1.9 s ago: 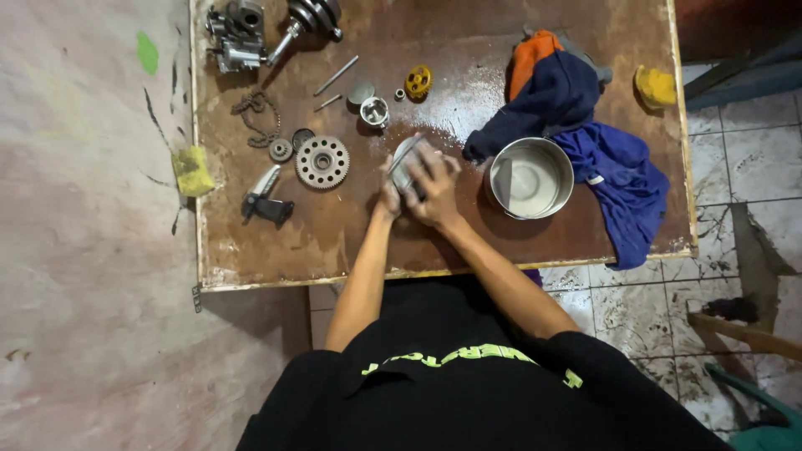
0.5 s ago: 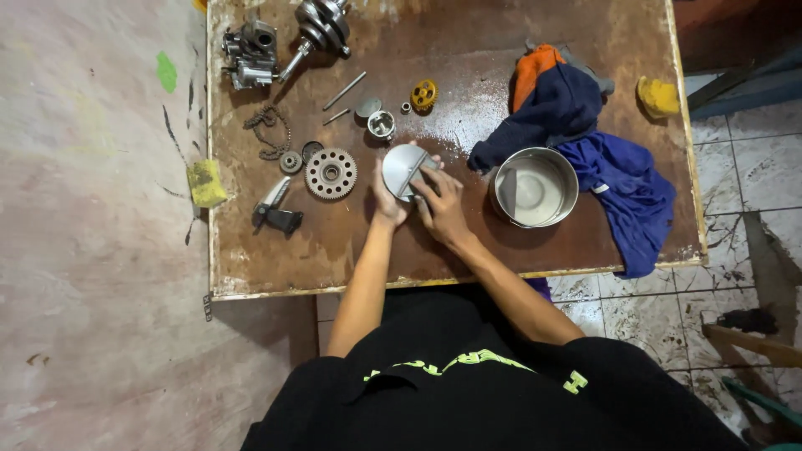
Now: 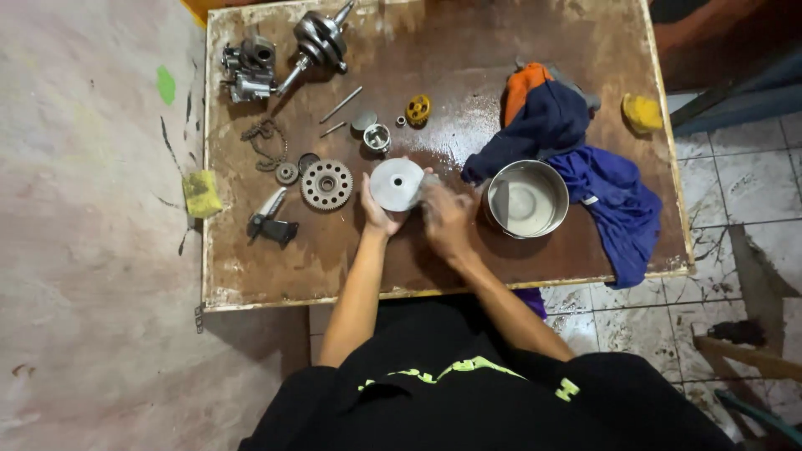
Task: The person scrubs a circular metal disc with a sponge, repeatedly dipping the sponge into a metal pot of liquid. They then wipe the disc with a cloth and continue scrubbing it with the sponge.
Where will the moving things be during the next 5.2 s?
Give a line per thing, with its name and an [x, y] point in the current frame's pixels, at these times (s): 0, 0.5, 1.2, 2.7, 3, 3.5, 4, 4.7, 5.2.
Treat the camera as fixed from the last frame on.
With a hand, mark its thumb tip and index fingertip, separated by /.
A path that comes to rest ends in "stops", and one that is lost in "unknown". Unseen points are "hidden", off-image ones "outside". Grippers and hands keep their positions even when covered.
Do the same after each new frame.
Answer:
gray folded scrubbing pad: [427, 189] [508, 196] [391, 186] [406, 170] [401, 183] [388, 185] [393, 194] stops
left hand: [364, 173]/[410, 155] [366, 164]/[410, 150] [366, 174]/[408, 158] [374, 171]/[403, 162] [367, 176]/[399, 165] [361, 170]/[393, 155] [360, 183]/[391, 156] [355, 178]/[397, 158] [364, 179]/[399, 159]
right hand: [425, 206]/[419, 192] [508, 199]/[513, 186] [390, 203]/[386, 178] [396, 197]/[399, 176] [389, 204]/[383, 177] [384, 219]/[379, 179] [382, 213]/[391, 169] [390, 219]/[374, 194] [388, 212]/[393, 175]

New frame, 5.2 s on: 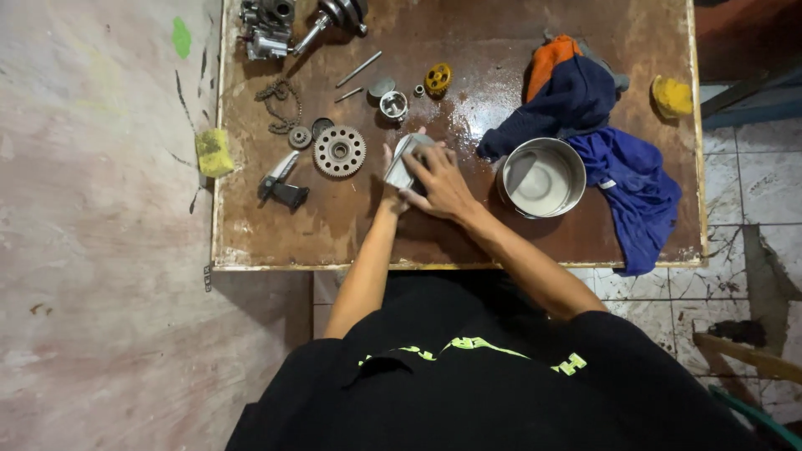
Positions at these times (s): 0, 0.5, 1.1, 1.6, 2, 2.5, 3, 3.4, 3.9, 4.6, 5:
round silver metal disc: [415, 160] [405, 155] [404, 156] [407, 158] [412, 159] [413, 159] [412, 157] [420, 160] [416, 152] [405, 150] [402, 147]
gray folded scrubbing pad: [406, 164] [416, 184] [524, 145] [530, 171] [532, 169] [470, 159] [406, 155] [421, 140] [398, 152] [414, 136] [413, 142]
left hand: [382, 145]/[419, 129] [380, 147]/[414, 129] [374, 143]/[409, 127] [373, 140]/[411, 127] [378, 141]/[415, 127] [380, 141]/[418, 127] [374, 146]/[406, 127] [385, 155]/[402, 136] [379, 148]/[399, 129] [377, 144]/[404, 134] [369, 136]/[410, 122]
right hand: [404, 181]/[412, 144] [414, 196]/[421, 161] [519, 160]/[524, 142] [530, 172]/[543, 164] [545, 152]/[547, 151] [470, 171]/[470, 139] [396, 169]/[396, 152] [409, 148]/[404, 115] [396, 171]/[383, 141] [400, 152]/[400, 135] [417, 148]/[411, 119]

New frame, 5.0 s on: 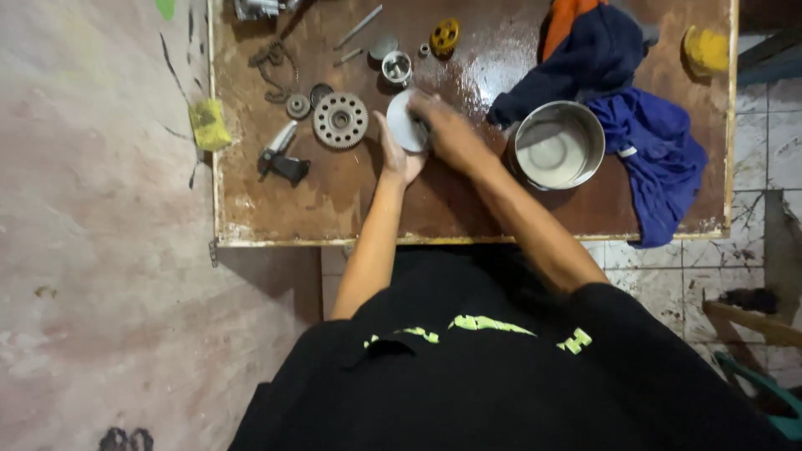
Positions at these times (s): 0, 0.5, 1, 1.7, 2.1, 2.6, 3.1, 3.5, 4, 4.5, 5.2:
round silver metal disc: [411, 121] [413, 122] [406, 125] [395, 121] [412, 131] [418, 126] [425, 119] [433, 115] [432, 112] [431, 106] [436, 106]
gray folded scrubbing pad: [422, 115] [420, 124] [419, 116] [395, 127] [408, 130] [431, 119] [421, 114] [435, 107] [425, 108] [420, 100] [430, 109]
left hand: [375, 110]/[418, 93] [374, 119]/[413, 108] [365, 121]/[403, 98] [360, 119]/[398, 95] [376, 122]/[412, 109] [381, 118]/[412, 108] [395, 117]/[424, 106] [400, 112]/[427, 98] [396, 109]/[420, 96] [401, 100]/[429, 90] [395, 99]/[438, 89]
right hand: [427, 121]/[420, 90] [410, 150]/[397, 127] [415, 134]/[415, 124] [394, 160]/[390, 127] [398, 164]/[401, 128] [423, 132]/[422, 113] [411, 139]/[417, 108] [415, 133]/[439, 94] [416, 138]/[421, 106] [428, 116]/[431, 90] [419, 145]/[421, 114]

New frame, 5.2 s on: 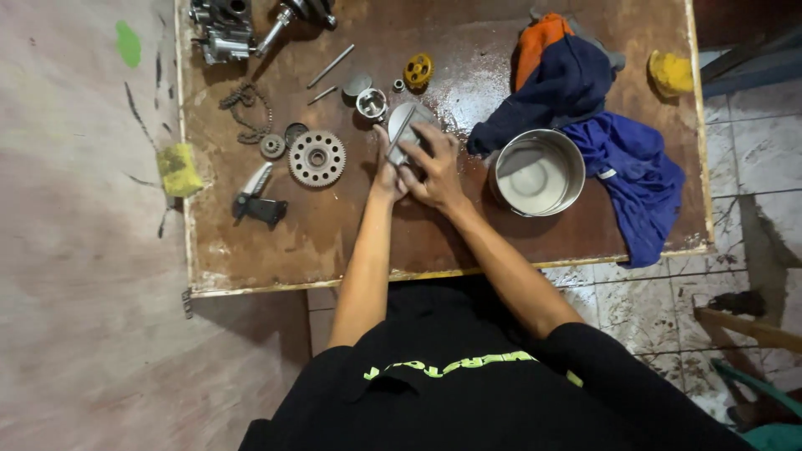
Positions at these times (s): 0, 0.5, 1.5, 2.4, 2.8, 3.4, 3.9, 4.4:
round silver metal disc: [412, 133] [419, 134] [406, 149] [418, 141] [407, 140] [417, 140] [412, 142] [402, 145]
gray folded scrubbing pad: [407, 138] [423, 132] [401, 152] [438, 147] [512, 183] [425, 142] [406, 121] [405, 151]
left hand: [372, 128]/[413, 116] [382, 132]/[421, 118] [387, 143]/[413, 127] [383, 133]/[418, 118] [371, 133]/[417, 117] [388, 135]/[414, 123] [385, 148]/[404, 146] [373, 139]/[410, 122]
right hand: [398, 172]/[399, 142] [418, 147]/[428, 119] [404, 183]/[402, 139] [451, 142]/[447, 130] [525, 191]/[520, 172] [432, 164]/[421, 130] [392, 149]/[383, 123] [396, 180]/[382, 148]

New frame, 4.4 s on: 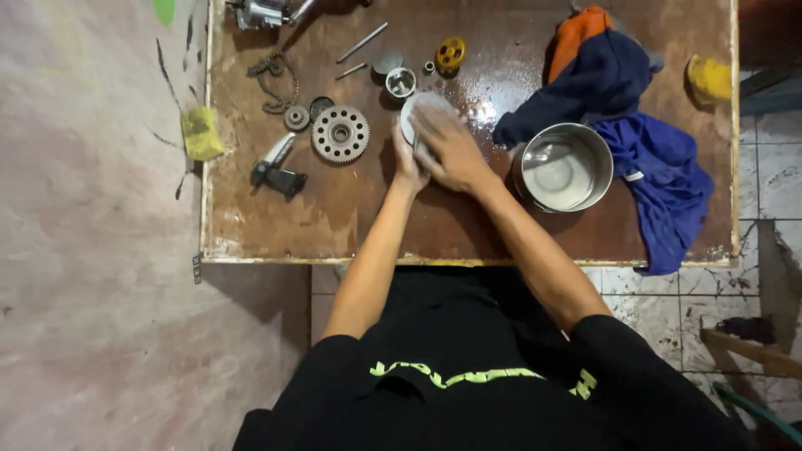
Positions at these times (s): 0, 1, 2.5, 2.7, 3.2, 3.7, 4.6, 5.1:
steel pot: [565, 168] [560, 167] [643, 203] stops
navy, orange and gray cloth: [586, 75] [586, 75] [554, 132] [548, 160] [534, 181] [524, 191] [510, 206] [522, 219]
left hand: [399, 114]/[438, 99] [424, 124]/[446, 104] [429, 125]/[451, 106] [429, 127]/[453, 109] [427, 127]/[450, 109] [427, 127]/[448, 112] [431, 128]/[454, 110] [426, 127]/[447, 111]
right hand: [418, 157]/[407, 124] [586, 149]/[610, 132] [549, 154]/[546, 141] [511, 219]/[507, 204] [473, 279]/[450, 243] unknown

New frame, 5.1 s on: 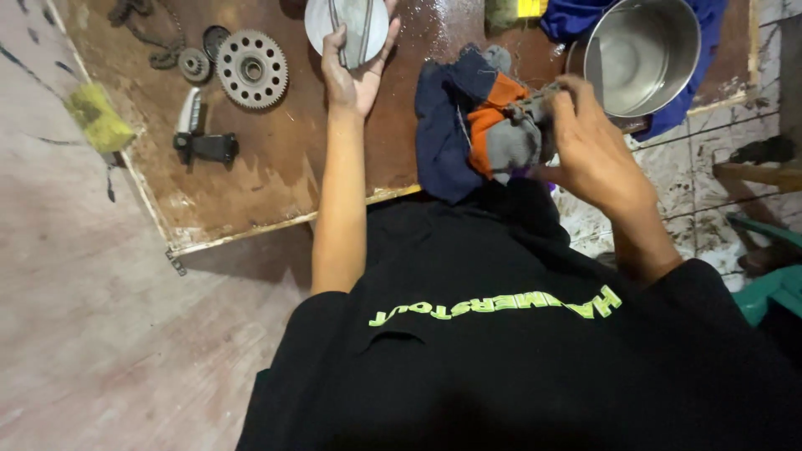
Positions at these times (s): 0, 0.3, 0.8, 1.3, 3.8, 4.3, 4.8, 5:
round silver metal disc: [347, 26] [348, 30] [350, 26] [355, 19] [361, 13] [357, 9] [355, 4] [360, 13]
gray folded scrubbing pad: [352, 29] [353, 30] [356, 28] [359, 19] [364, 22] stops
steel pot: [638, 56] [638, 56] [638, 56] [674, 22] outside stops
navy, orange and gray cloth: [482, 123] [492, 122] [463, 126] stops
left hand: [341, 27]/outside [343, 34]/outside [342, 28]/outside [342, 21]/outside [349, 23]/[374, 7] [316, 4]/outside outside [318, 7]/outside
right hand: [533, 171]/[536, 110] [450, 142]/[452, 120] [691, 70]/[734, 27] [709, 50]/[711, 20] [387, 39]/[358, 1] unknown

